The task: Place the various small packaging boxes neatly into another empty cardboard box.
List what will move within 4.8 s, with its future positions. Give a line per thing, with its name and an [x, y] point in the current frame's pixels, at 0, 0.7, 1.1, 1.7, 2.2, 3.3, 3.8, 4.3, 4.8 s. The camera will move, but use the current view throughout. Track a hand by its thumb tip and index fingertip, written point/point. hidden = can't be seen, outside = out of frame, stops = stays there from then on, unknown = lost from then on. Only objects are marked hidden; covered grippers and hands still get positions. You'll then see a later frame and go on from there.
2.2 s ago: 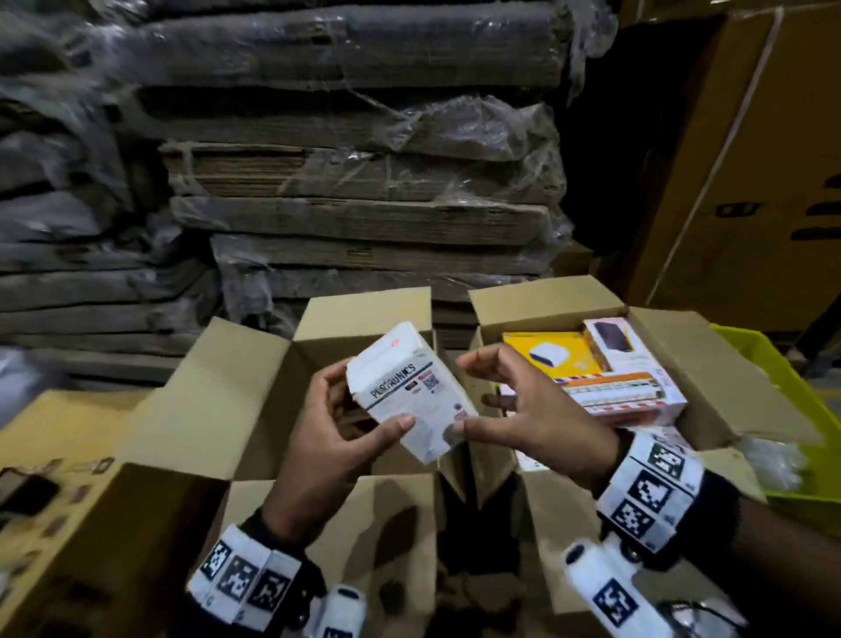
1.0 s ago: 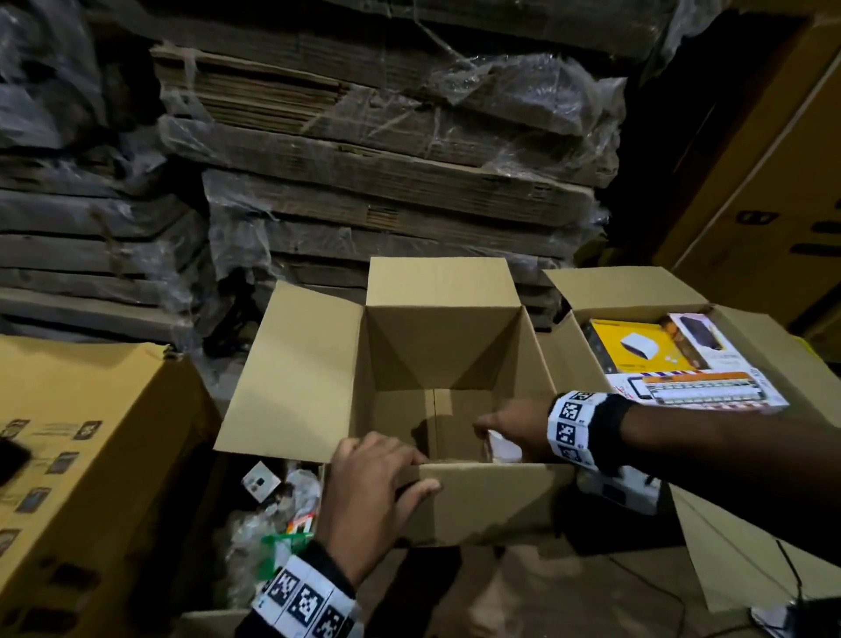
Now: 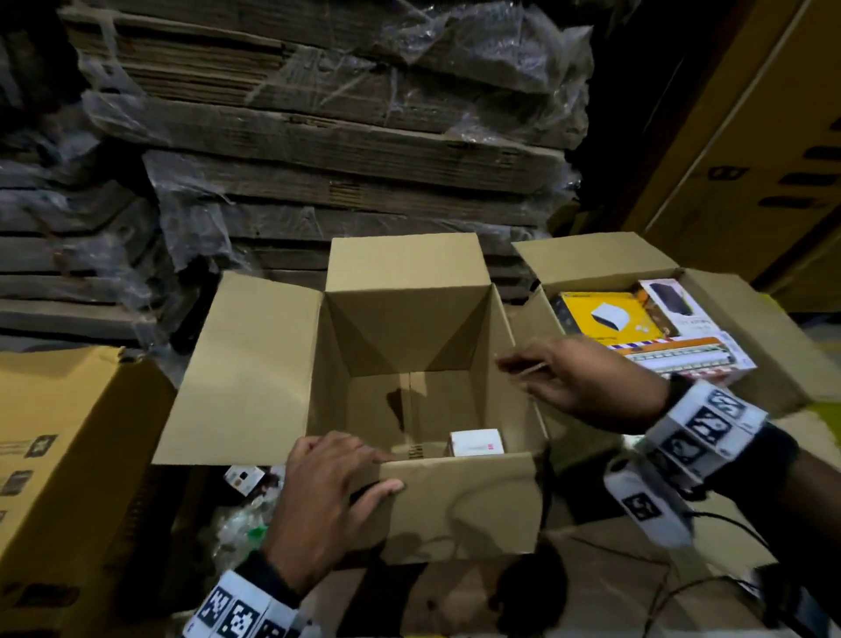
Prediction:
small white Portronics box: [758, 440] [758, 440] [730, 420] [772, 373] [560, 320] [460, 405] [468, 415] stops
left hand: [400, 483]/[394, 471] [613, 469]/[596, 437] [614, 463]/[599, 440] [613, 442]/[590, 405] [532, 361]/[489, 291] [459, 459]/[435, 412] [461, 461]/[437, 412] [515, 446]/[492, 402] [630, 414]/[602, 389]
right hand: [523, 378]/[491, 355] [683, 401]/[693, 411] [654, 422]/[682, 388] [713, 360]/[711, 333] [549, 374]/[540, 324] [490, 423]/[466, 377] [499, 410]/[488, 398] [568, 348]/[554, 325] [746, 406]/[771, 409]

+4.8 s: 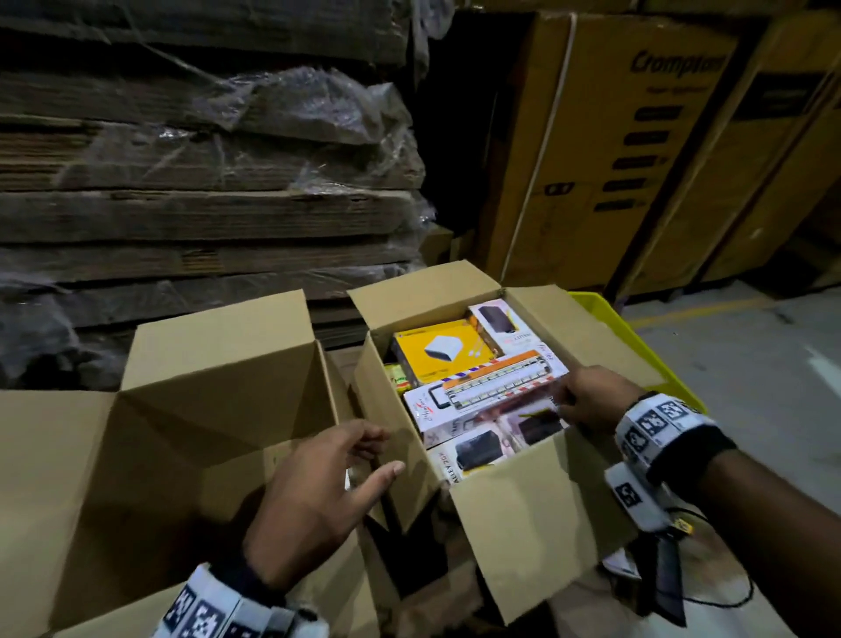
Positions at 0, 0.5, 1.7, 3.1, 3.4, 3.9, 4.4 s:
small white Portronics box: [499, 322] [499, 322] [496, 332] [245, 412] [256, 423] [277, 424] [286, 440]
long white and orange LED lamp box: [486, 391] [471, 394] [490, 409] stops
left hand: [403, 468]/[393, 441] [406, 484]/[395, 454] [378, 524]/[390, 479] [253, 446]/[205, 375] [238, 483]/[201, 417] [233, 566]/[245, 531] [233, 562]/[245, 531]
right hand: [561, 411]/[575, 410] [504, 408]/[490, 350] [486, 337]/[492, 318] [261, 432]/[216, 353] [259, 444]/[242, 384] [291, 420]/[250, 377] [294, 428]/[261, 403]

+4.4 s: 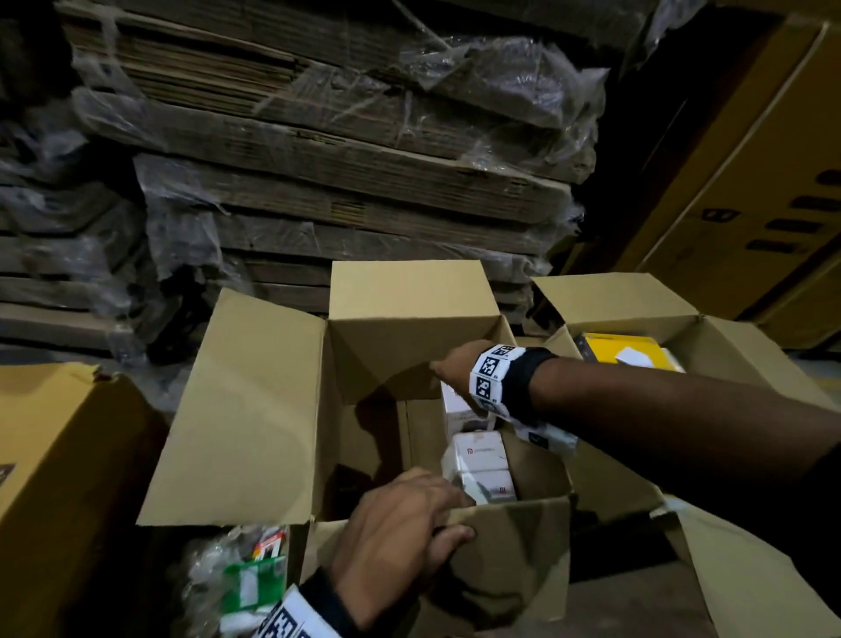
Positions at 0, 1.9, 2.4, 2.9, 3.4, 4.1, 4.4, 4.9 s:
small white Portronics box: [464, 409] [464, 409] [473, 415] [473, 425] stops
long white and orange LED lamp box: [671, 437] [671, 437] [671, 437] [671, 437] [671, 437] [673, 436] [718, 408] [696, 358]
left hand: [484, 521]/[479, 493] [447, 425]/[443, 409] [458, 425]/[452, 394] [461, 414]/[457, 380] [609, 323]/[597, 306] [667, 385]/[653, 367] [673, 364]/[641, 339] [660, 363]/[627, 330]
right hand: [483, 401]/[443, 367] [507, 379]/[496, 374] [500, 389]/[487, 386] [504, 376]/[479, 372] [683, 333]/[678, 330] [732, 484]/[694, 421] [752, 438]/[722, 380] [681, 392]/[675, 333]

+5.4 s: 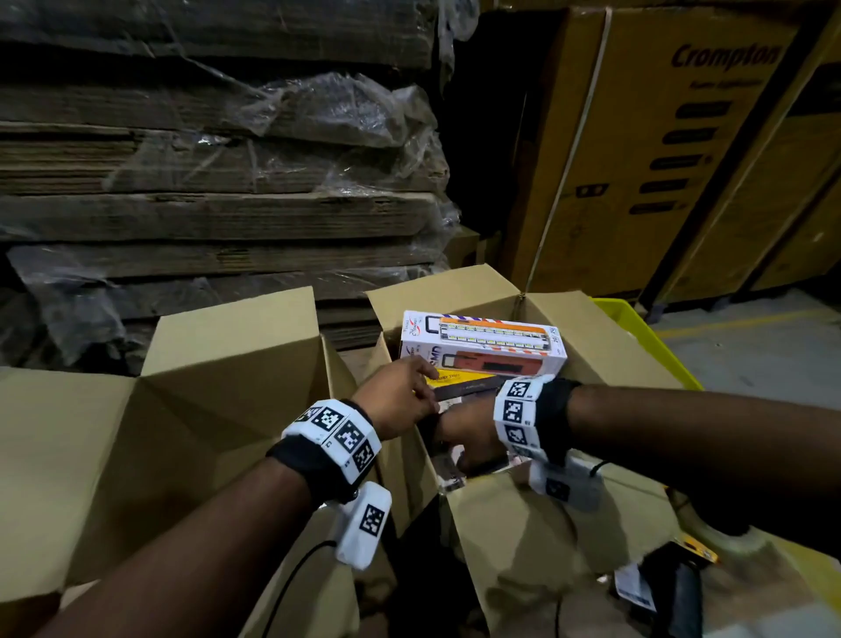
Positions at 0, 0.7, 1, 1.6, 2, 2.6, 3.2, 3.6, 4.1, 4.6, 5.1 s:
small white Portronics box: [453, 467] [458, 467] [465, 397] [219, 372] [253, 387] [269, 380] [312, 406] [306, 416] stops
left hand: [431, 405]/[435, 381] [405, 405]/[419, 386] [426, 430]/[416, 368] [215, 400]/[200, 336] [262, 403]/[250, 359] [279, 396]/[267, 359] [304, 420]/[303, 400] [310, 422]/[301, 404] [308, 377]/[311, 353] [425, 437]/[432, 401] [381, 446]/[385, 411]
right hand: [463, 460]/[449, 455] [478, 472]/[447, 444] [471, 408]/[446, 354] [244, 374]/[230, 316] [266, 398]/[264, 355] [290, 387]/[282, 364] [307, 371]/[301, 377] [313, 367]/[306, 376] [409, 348]/[392, 349] [563, 433]/[555, 412] [549, 439]/[524, 410]

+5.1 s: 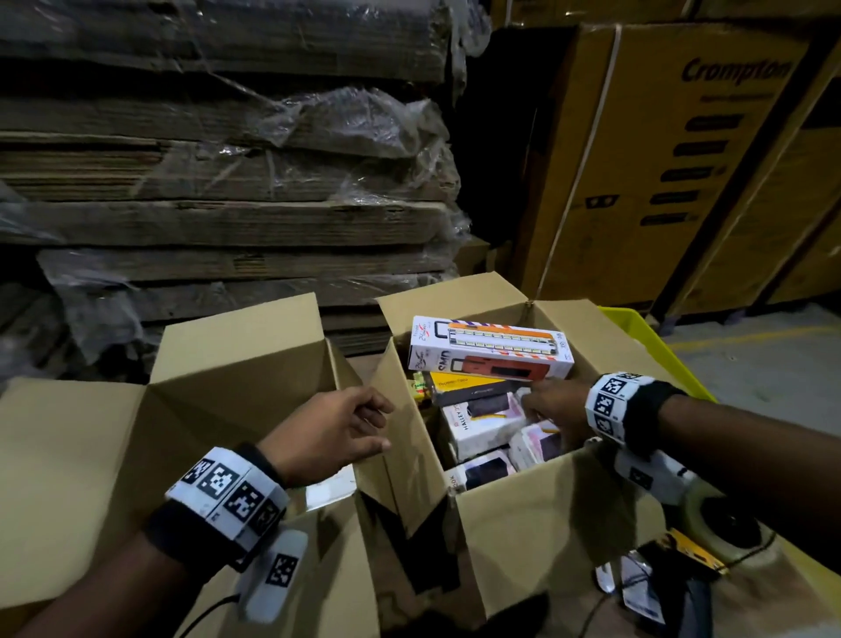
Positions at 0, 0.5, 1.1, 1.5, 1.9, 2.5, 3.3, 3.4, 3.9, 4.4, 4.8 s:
small white Portronics box: [539, 445] [536, 449] [537, 447] [536, 444] [540, 442] [547, 443] [592, 408] [587, 410] [598, 410] [579, 409] [572, 413]
small white Portronics box: [482, 420] [482, 420] [482, 420] [482, 420] [482, 420] [485, 427] [498, 421] [495, 422] [494, 436] [477, 440] [485, 437]
left hand: [390, 445]/[395, 411] [388, 450]/[390, 414] [478, 438]/[477, 406] [501, 452]/[500, 420] [507, 454]/[505, 423] [481, 457]/[485, 414] [478, 455]/[486, 404] [476, 458]/[507, 409] [478, 449]/[527, 403] [478, 426]/[507, 405] [473, 427]/[508, 408]
right hand: [557, 445]/[532, 416] [555, 457]/[524, 424] [552, 457]/[521, 424] [552, 450]/[513, 426] [560, 448]/[521, 418] [573, 449]/[510, 419] [602, 427]/[577, 375] [596, 431]/[573, 378] [606, 427]/[589, 377] [586, 429]/[567, 372] [583, 432]/[556, 370]

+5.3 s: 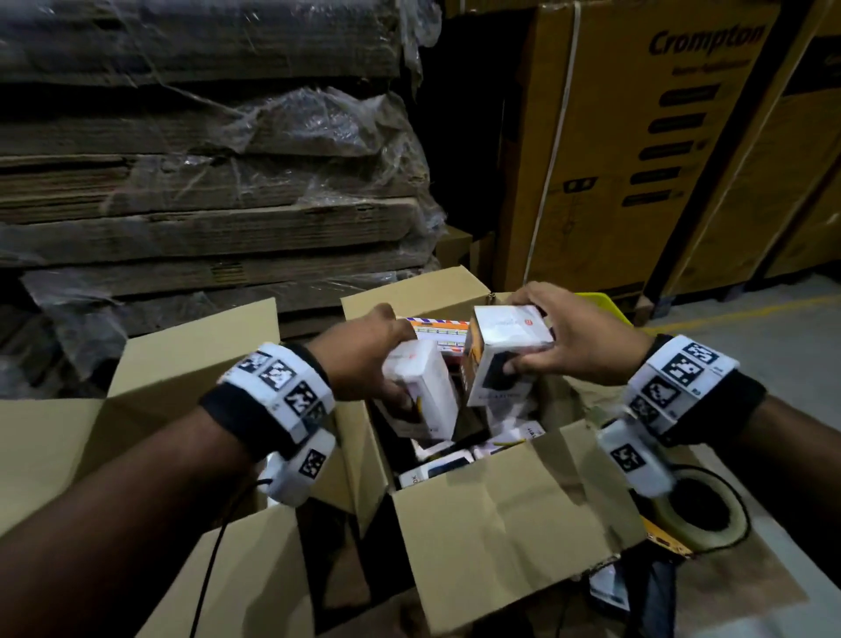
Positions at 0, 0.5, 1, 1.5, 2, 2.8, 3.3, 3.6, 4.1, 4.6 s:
small white Portronics box: [506, 353] [366, 311] [190, 356] [214, 401] [218, 425] [225, 434] [239, 444] stops
small white Portronics box: [420, 389] [201, 339] [108, 416] [165, 424] [195, 437] hidden hidden hidden [191, 461] [191, 461]
left hand: [407, 408]/[412, 345] [211, 352]/[205, 289] [117, 420]/[118, 368] [170, 433]/[154, 396] [184, 439]/[181, 420] [197, 450]/[198, 435] [201, 411]/[205, 386] [253, 376]/[256, 347] [419, 413]/[410, 387] [416, 406]/[405, 386]
right hand: [505, 372]/[506, 311] [362, 323]/[362, 255] [186, 364]/[186, 307] [212, 415]/[220, 369] [226, 434]/[222, 398] [235, 442]/[240, 433] [213, 389]/[218, 374] [306, 351]/[307, 335] [499, 404]/[503, 390] [468, 361]/[471, 311]

